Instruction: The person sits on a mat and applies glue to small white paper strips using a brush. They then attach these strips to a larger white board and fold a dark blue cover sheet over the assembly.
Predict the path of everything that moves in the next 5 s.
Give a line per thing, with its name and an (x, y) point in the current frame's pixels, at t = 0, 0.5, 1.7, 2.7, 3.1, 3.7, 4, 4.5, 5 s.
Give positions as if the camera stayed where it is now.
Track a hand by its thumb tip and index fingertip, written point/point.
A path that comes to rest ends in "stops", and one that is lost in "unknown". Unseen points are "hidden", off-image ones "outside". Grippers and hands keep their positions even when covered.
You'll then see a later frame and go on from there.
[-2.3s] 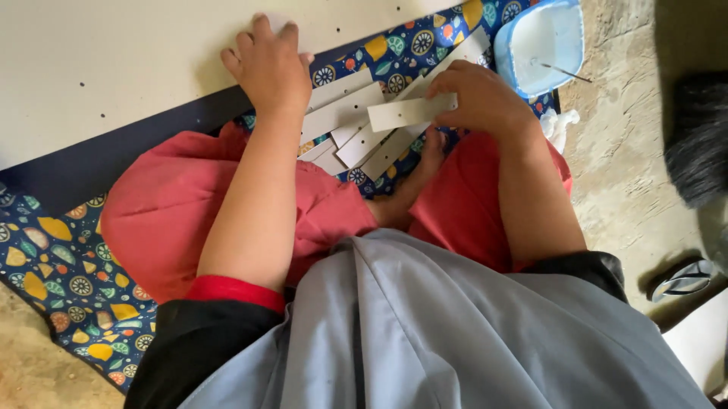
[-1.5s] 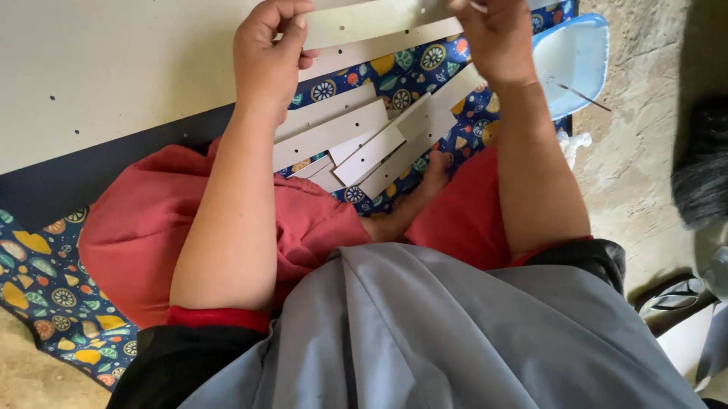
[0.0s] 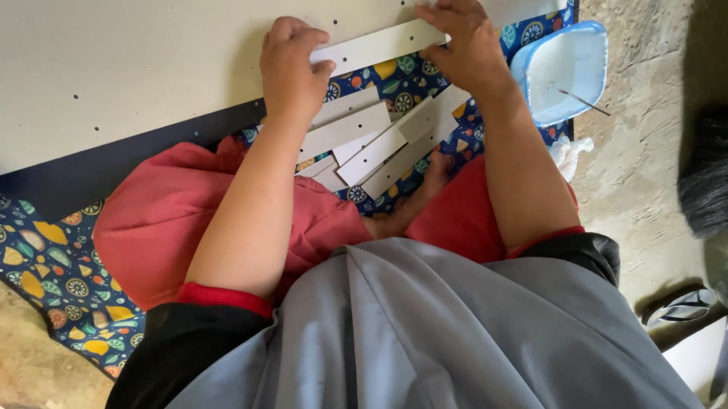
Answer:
white paper strip with two holes: (428, 118) (428, 118) (428, 118) (428, 118) (428, 118) (446, 98) (461, 84) (373, 126) (202, 120)
left hand: (330, 60)/(326, 36) (327, 62)/(331, 51) (325, 63)/(329, 51) (342, 69)/(351, 54) (345, 77)/(353, 55) (416, 141)/(422, 95) (410, 122)/(415, 77) (416, 230)/(415, 144) (179, 180)/(90, 126)
right hand: (423, 47)/(422, 10) (424, 52)/(424, 10) (426, 43)/(424, 17) (432, 33)/(417, 23) (438, 42)/(432, 23) (492, 96)/(468, 96) (481, 103)/(466, 108) (423, 249)/(448, 190) (252, 184)/(256, 155)

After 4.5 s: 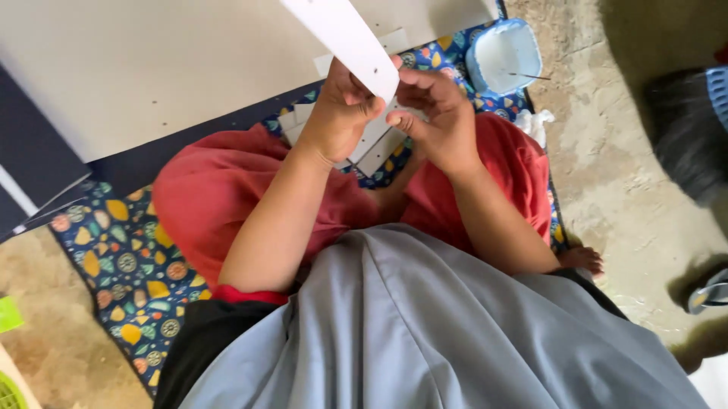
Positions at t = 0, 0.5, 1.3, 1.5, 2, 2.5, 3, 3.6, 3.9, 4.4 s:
white paper strip with two holes: (345, 34) (237, 50) (218, 50) (213, 39) (89, 82) (88, 88) (196, 65) (195, 133) stops
large navy and white paper sheet: (216, 51) (216, 51) (288, 41) (276, 37) (264, 46) (265, 49) (289, 49) (297, 53) stops
left hand: (383, 103)/(375, 49) (223, 96)/(176, 53) (121, 159)/(130, 169) (128, 149)/(128, 155) (142, 133)/(127, 126) (137, 131)/(127, 128) (171, 149)/(194, 164) (159, 150)/(141, 144) (154, 151)/(143, 147) (157, 151)/(152, 149)
right hand: (390, 117)/(401, 73) (270, 94)/(273, 67) (235, 77)/(237, 63) (225, 65)/(232, 58) (94, 87)/(109, 86) (96, 99)/(96, 96) (214, 85)/(217, 72) (246, 119)/(232, 101) stops

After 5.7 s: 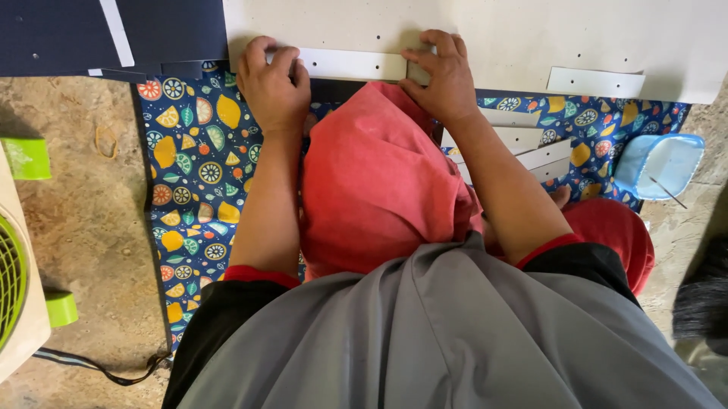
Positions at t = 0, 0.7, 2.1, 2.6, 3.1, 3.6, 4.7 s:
white paper strip with two holes: (346, 65) (347, 63) (367, 72) (379, 75) (379, 75) (379, 75) outside
large navy and white paper sheet: (483, 32) (483, 32) (483, 32) (483, 32) outside outside outside
left hand: (295, 63)/(297, 58) (294, 63)/(297, 57) (319, 70)/(340, 55) (338, 37)/(336, 23) (550, 108)/(565, 56) (538, 116)/(559, 63) (454, 91)/(487, 1)
right hand: (403, 81)/(404, 52) (406, 77)/(396, 66) (392, 85)/(392, 69) (545, 53)/(568, 28) (700, 100)/(713, 99) (696, 88)/(697, 102) (559, 36)/(570, 42)

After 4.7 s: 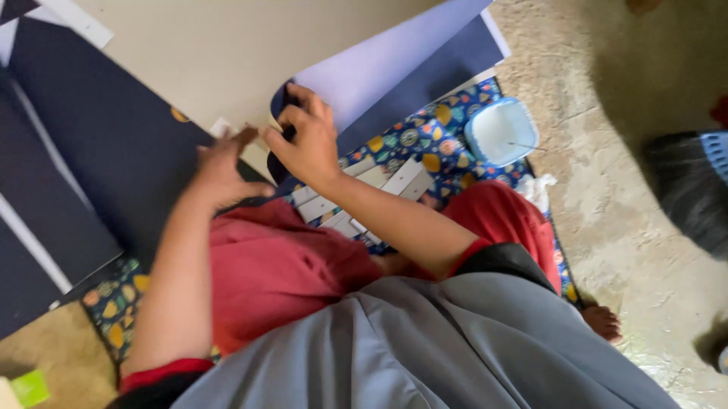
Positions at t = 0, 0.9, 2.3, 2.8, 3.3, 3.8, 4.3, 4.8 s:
white paper strip with two holes: (231, 133) hidden hidden hidden hidden (156, 255) (180, 250) (132, 270)
large navy and white paper sheet: (296, 45) (296, 128) (308, 135) (270, 194) (302, 227) (290, 238) (288, 238) (269, 226)
left hand: (269, 186)/(252, 126) (170, 176)/(158, 162) (214, 205)/(160, 165) (198, 291)/(147, 270) (209, 330)/(193, 311) (208, 339)/(190, 329) (220, 333)/(210, 329) (199, 318)/(210, 315)
right hand: (267, 130)/(283, 126) (277, 187)/(247, 142) (288, 170)/(272, 139) (251, 265)/(224, 221) (266, 312)/(242, 270) (256, 319)/(241, 287) (252, 317)/(242, 294) (271, 297)/(262, 271)

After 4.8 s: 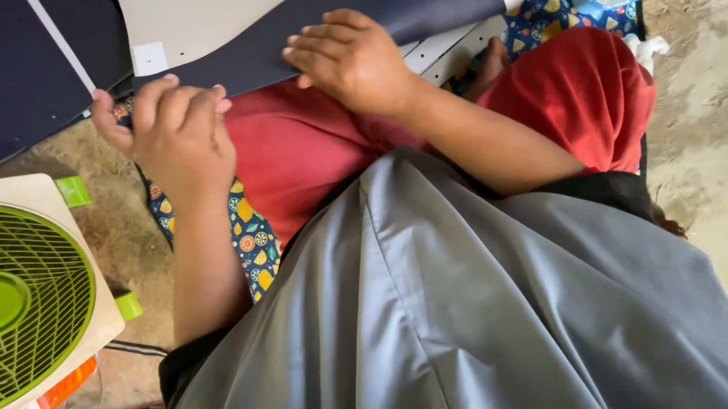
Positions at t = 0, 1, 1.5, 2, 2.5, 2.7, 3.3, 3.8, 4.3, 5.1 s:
white paper strip with two holes: (149, 58) (136, 49) hidden hidden hidden hidden hidden hidden hidden hidden
large navy and white paper sheet: (301, 28) (273, 33) (295, 22) (294, 17) (292, 18) (295, 11) (296, 5) (300, 7) (305, 3) (326, 16)
left hand: (212, 92)/(225, 99) (322, 69)/(304, 52) (289, 56)/(293, 60) (256, 61)/(268, 62) (369, 59)/(352, 48) (360, 51)/(342, 52) (353, 43)/(342, 42) (366, 45)/(361, 42) (355, 41)/(354, 40) (334, 63)/(327, 46)
right hand: (294, 85)/(286, 54) (318, 70)/(317, 47) (375, 64)/(378, 33) (411, 53)/(407, 14) (394, 54)/(393, 31) (408, 62)/(413, 24) (440, 48)/(449, 12) (398, 50)/(404, 37) (597, 6)/outside (417, 36)/(412, 41)

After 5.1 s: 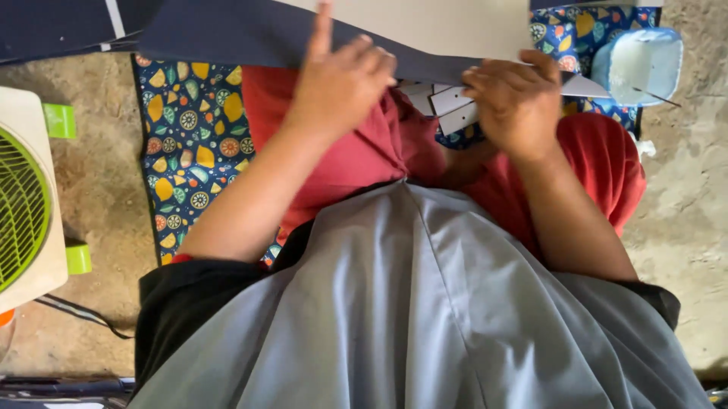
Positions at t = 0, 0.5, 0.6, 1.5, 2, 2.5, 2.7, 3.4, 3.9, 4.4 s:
white paper strip with two holes: hidden hidden hidden hidden outside outside outside (558, 28) hidden hidden
white paper strip with two holes: hidden (260, 12) outside (397, 9) (351, 20) (311, 30) (340, 39) (414, 18) (486, 15) outside
large navy and white paper sheet: (398, 32) (402, 20) (402, 12) outside outside outside outside outside outside outside
left hand: (390, 75)/(388, 58) (248, 54)/(244, 56) (255, 64)/(254, 66) (290, 6)/outside (253, 20)/(260, 21) (320, 33)/(319, 40) (379, 29)/(379, 45) (372, 27)/(395, 4) (311, 21)/(319, 24) (460, 33)/(459, 43)
right hand: (473, 75)/(467, 78) (539, 70)/(519, 78) (547, 53)/(533, 57) (593, 57)/(572, 36) outside unknown

